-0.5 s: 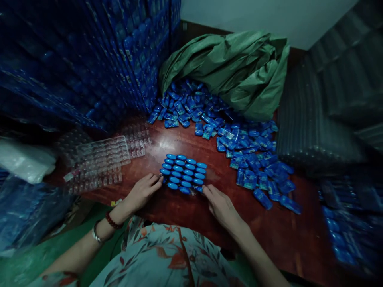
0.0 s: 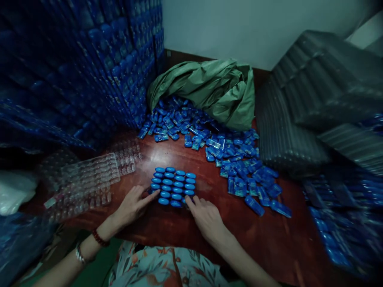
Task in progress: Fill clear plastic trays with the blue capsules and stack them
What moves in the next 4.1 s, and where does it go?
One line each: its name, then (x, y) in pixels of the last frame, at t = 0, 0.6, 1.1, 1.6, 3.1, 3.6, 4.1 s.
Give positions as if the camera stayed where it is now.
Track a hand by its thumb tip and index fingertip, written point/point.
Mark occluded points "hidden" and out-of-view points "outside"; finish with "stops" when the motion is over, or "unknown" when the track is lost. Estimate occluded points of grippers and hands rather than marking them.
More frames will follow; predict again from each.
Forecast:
clear tray filled with blue capsules: (174, 188) (174, 188) (174, 188) (174, 188) (177, 183) (133, 112) hidden
blue capsule: hidden (189, 137) (153, 158) (139, 204) (159, 195) hidden hidden
blue capsule: hidden (195, 141) (208, 193) (191, 212) (192, 197) hidden hidden
left hand: (149, 197)/(160, 190) (189, 147)/(193, 141) (148, 155)/(150, 150) (133, 208)/(135, 200) (156, 171)/(154, 164) unknown
right hand: (194, 207)/(186, 200) (194, 146)/(195, 138) (211, 191)/(213, 185) (199, 219)/(192, 212) (194, 189)/(206, 176) unknown

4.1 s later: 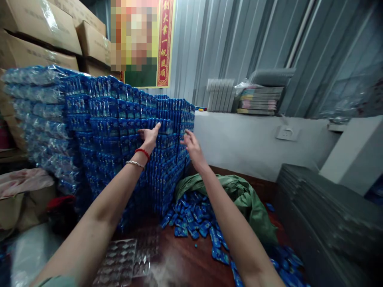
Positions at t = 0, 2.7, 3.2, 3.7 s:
green woven sack: (236, 199) (225, 196) (233, 215) (247, 220)
right hand: (185, 134)/(185, 129) (220, 203)/(214, 186) (248, 248)/(235, 238) (290, 264)/(271, 244)

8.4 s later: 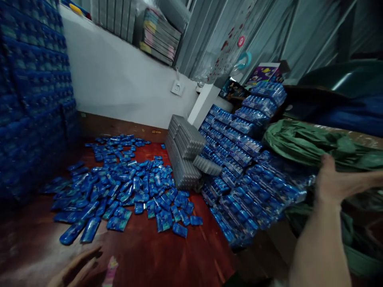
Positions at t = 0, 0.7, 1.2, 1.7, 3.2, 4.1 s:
green woven sack: (320, 147) (277, 138) (249, 136) (249, 136) hidden hidden
pile of blue capsules: (126, 185) (126, 185) (126, 185) (131, 188) (120, 185) (123, 176)
right hand: (314, 159)/outside (259, 135)/(269, 138) (246, 151)/(258, 145) (154, 165)/(157, 161) (140, 170)/(139, 171) (158, 145)/(163, 144)

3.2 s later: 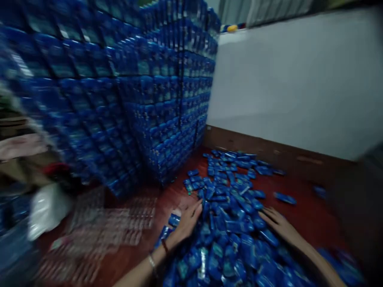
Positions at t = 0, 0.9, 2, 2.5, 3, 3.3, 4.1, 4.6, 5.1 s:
pile of blue capsules: (230, 231) (233, 207) (227, 198) (226, 196) (226, 195) (226, 199) (225, 233) outside outside
blue capsule: (320, 192) (320, 189) (257, 165) hidden hidden hidden hidden hidden hidden
left hand: (202, 207)/(205, 201) (214, 157)/(208, 152) (224, 147)/(226, 151) (228, 150)/(228, 154) unknown
right hand: (263, 219)/(259, 216) (310, 186)/(323, 186) (259, 156)/(255, 159) (237, 154)/(235, 154) (235, 169)/(232, 167) (243, 158)/(243, 161) (239, 189)/(236, 187) (265, 277)/(261, 251) outside

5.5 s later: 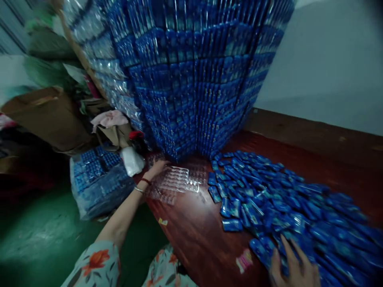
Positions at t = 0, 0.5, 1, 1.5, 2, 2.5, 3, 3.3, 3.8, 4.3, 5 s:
clear plastic tray: (171, 178) (194, 231) (233, 253) stops
blue capsule: hidden hidden hidden (225, 203) (218, 222) (219, 223) (223, 223) (221, 219) (223, 226) (228, 229) (229, 236)
blue capsule: hidden hidden hidden (261, 221) (246, 254) (249, 248) (245, 246) (246, 240) (241, 246) (239, 242) (236, 247)
left hand: (170, 166)/(170, 164) (188, 201)/(191, 206) (227, 210)/(228, 201) (219, 204)/(222, 199) (210, 226)/(211, 218) (209, 226)/(213, 220) (212, 226)/(217, 220) (211, 223)/(213, 216) (211, 228)/(217, 220) (213, 229)/(218, 230) (215, 241)/(220, 244)
right hand: (273, 249)/(281, 234) (271, 271)/(271, 253) (256, 220)/(256, 211) (259, 224)/(259, 213) (250, 261)/(250, 253) (250, 253)/(249, 243) (247, 251)/(248, 243) (251, 250)/(245, 239) (238, 252)/(239, 240) (236, 246)/(243, 248) (237, 245)/(233, 244)

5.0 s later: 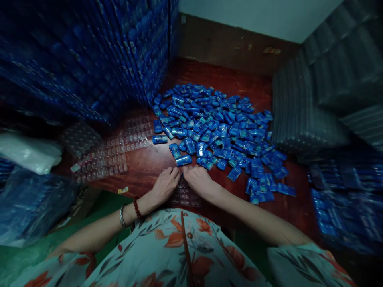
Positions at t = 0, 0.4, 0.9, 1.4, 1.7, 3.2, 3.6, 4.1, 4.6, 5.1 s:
blue capsule: (175, 151) (175, 151) (172, 151) (158, 183) (164, 185) (171, 177) (176, 174) (176, 169) (176, 163) (175, 162)
blue capsule: (184, 160) (184, 160) (188, 161) (198, 188) (195, 189) (191, 178) (188, 179) (187, 172) (185, 166) (185, 165)
left hand: (174, 178)/(178, 176) (173, 172)/(177, 160) (176, 153)/(172, 145) (156, 183)/(158, 179) (160, 190)/(164, 180) (166, 182)/(171, 171) (166, 182)/(177, 175) (173, 182)/(183, 177) (173, 159)/(177, 153) (180, 146)/(181, 139)
right hand: (189, 171)/(187, 171) (189, 173)/(187, 168) (192, 160)/(189, 156) (202, 192)/(199, 183) (197, 193)/(195, 183) (195, 181)/(194, 180) (191, 184)/(190, 175) (189, 180)/(184, 177) (191, 161)/(192, 158) (194, 144)/(192, 136)

